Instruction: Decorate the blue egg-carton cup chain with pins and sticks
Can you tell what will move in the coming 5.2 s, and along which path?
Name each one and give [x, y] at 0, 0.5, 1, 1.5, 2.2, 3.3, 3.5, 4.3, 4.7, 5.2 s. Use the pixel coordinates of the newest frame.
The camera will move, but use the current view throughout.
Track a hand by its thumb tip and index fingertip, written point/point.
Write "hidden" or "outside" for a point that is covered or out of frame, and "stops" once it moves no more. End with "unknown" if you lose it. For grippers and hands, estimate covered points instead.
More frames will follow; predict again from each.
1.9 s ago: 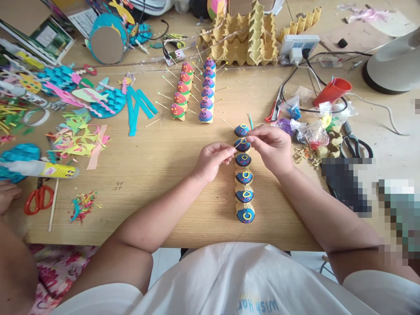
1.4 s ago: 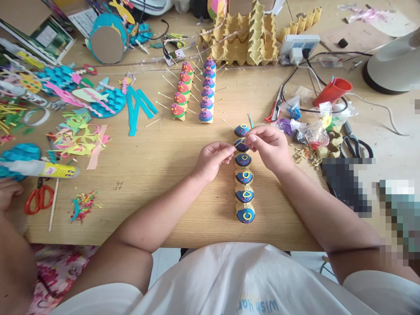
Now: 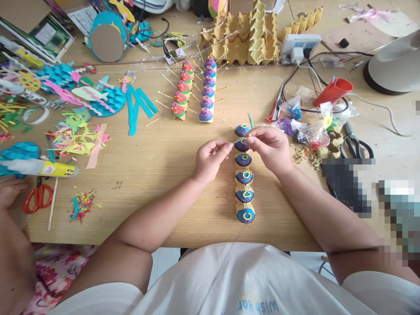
thin wooden stick with yellow tip: [240, 141] [239, 141] [239, 141] [242, 140] [264, 125] [258, 127] [258, 127] [257, 128] stops
left hand: [233, 143]/[230, 145] [232, 143]/[230, 145] [232, 144]/[230, 146] [236, 146]/[235, 148] [211, 139]/[209, 133] [235, 138]/[228, 139] stops
right hand: [244, 140]/[246, 139] [249, 135]/[246, 140] [251, 133]/[246, 139] [242, 142]/[245, 142] [268, 115]/[272, 122] [255, 122]/[262, 127] [255, 123]/[261, 128] stops

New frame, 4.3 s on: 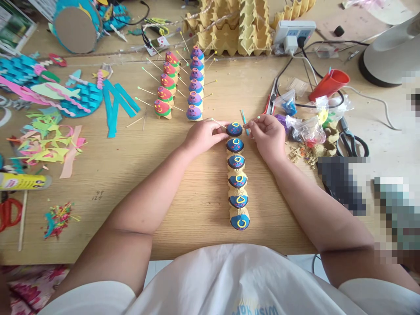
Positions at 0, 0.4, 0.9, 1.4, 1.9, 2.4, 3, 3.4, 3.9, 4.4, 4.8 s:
right hand: [246, 121]/[253, 126] [245, 123]/[252, 125] [245, 123]/[252, 126] [247, 124]/[251, 126] [247, 124]/[250, 126] [245, 126]/[247, 123] [245, 125]/[245, 128] [245, 126]/[246, 130] stops

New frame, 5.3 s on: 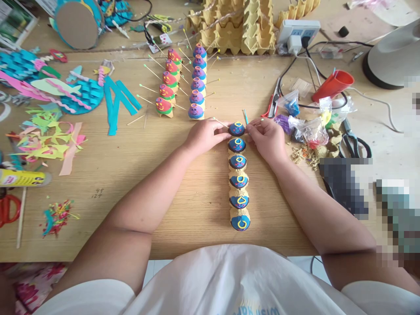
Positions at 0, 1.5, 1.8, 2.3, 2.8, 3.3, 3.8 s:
thin wooden stick with yellow tip: [249, 127] [248, 126] [249, 127] [250, 125] [260, 121] stops
left hand: [229, 135]/[224, 139] [229, 135]/[224, 140] [229, 135]/[221, 140] [230, 135]/[221, 140] [230, 134]/[227, 138] [229, 134]/[229, 133] [229, 135]/[230, 132]
right hand: [246, 126]/[247, 130] [242, 126]/[246, 131] [244, 126]/[246, 130] [242, 126]/[248, 125] [253, 120]/[261, 118] [260, 119]/[262, 122] [260, 120]/[262, 124]

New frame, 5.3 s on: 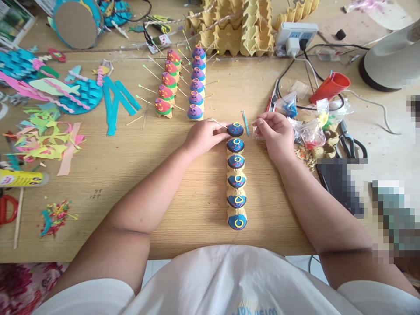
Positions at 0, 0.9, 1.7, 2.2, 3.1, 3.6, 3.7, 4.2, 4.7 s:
thin wooden stick with yellow tip: [259, 120] [260, 118] [231, 139] [216, 152] [222, 155] [222, 153] [222, 154] [235, 166] [233, 174]
red-handled utility knife: [271, 101] [271, 101] [271, 101] [271, 101] [271, 103] [289, 100] [294, 99] [271, 164] [248, 174]
left hand: [228, 135]/[226, 137] [224, 135]/[220, 135] [232, 134]/[232, 135] [220, 147]/[217, 153] [226, 158]/[225, 156] [225, 155]/[226, 155] [225, 155]/[226, 156] [237, 168]/[233, 169] [237, 172]/[237, 171]
right hand: [257, 118]/[258, 119] [255, 116]/[261, 119] [235, 147]/[240, 139] [307, 117]/[303, 116] [269, 100]/[284, 92] unknown

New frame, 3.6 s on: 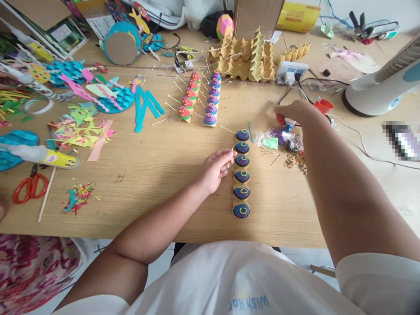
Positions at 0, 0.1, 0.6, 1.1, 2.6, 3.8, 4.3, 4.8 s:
thin wooden stick with yellow tip: [233, 151] [233, 152] [243, 162] [240, 169] [243, 165] [243, 165] [241, 171] [239, 166]
red-handled utility knife: [287, 116] [290, 116] [273, 159] [254, 169] [266, 158] [268, 161] [258, 169] [258, 165]
left hand: [236, 152]/[235, 154] [236, 152]/[235, 155] [245, 162]/[241, 165] [244, 167]/[244, 167] [246, 164]/[244, 166] [243, 164]/[245, 168] [244, 165]/[238, 178] [243, 163]/[243, 171]

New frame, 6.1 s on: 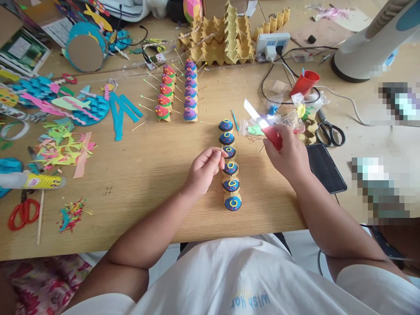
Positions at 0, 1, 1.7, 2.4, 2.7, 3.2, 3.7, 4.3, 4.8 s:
thin wooden stick with yellow tip: [222, 151] [217, 150] [220, 153] [221, 149] [224, 142] [224, 142] [227, 143] [249, 117] [247, 118]
red-handled utility knife: [264, 126] [254, 100] [255, 106] stops
left hand: [222, 150]/[225, 158] [219, 147]/[218, 149] [221, 154]/[219, 157] [222, 148]/[221, 152] [219, 147]/[218, 151] [219, 148]/[218, 152] [221, 148]/[220, 150] [213, 139]/[212, 136] [212, 125]/[211, 126]
right hand: [264, 141]/[268, 131] [253, 109]/[262, 101] [225, 161]/[218, 158] [217, 148]/[223, 146] [224, 142]/[228, 139] [232, 136]/[228, 138] [226, 140]/[231, 142] [249, 107]/[255, 114] [249, 111]/[251, 117]

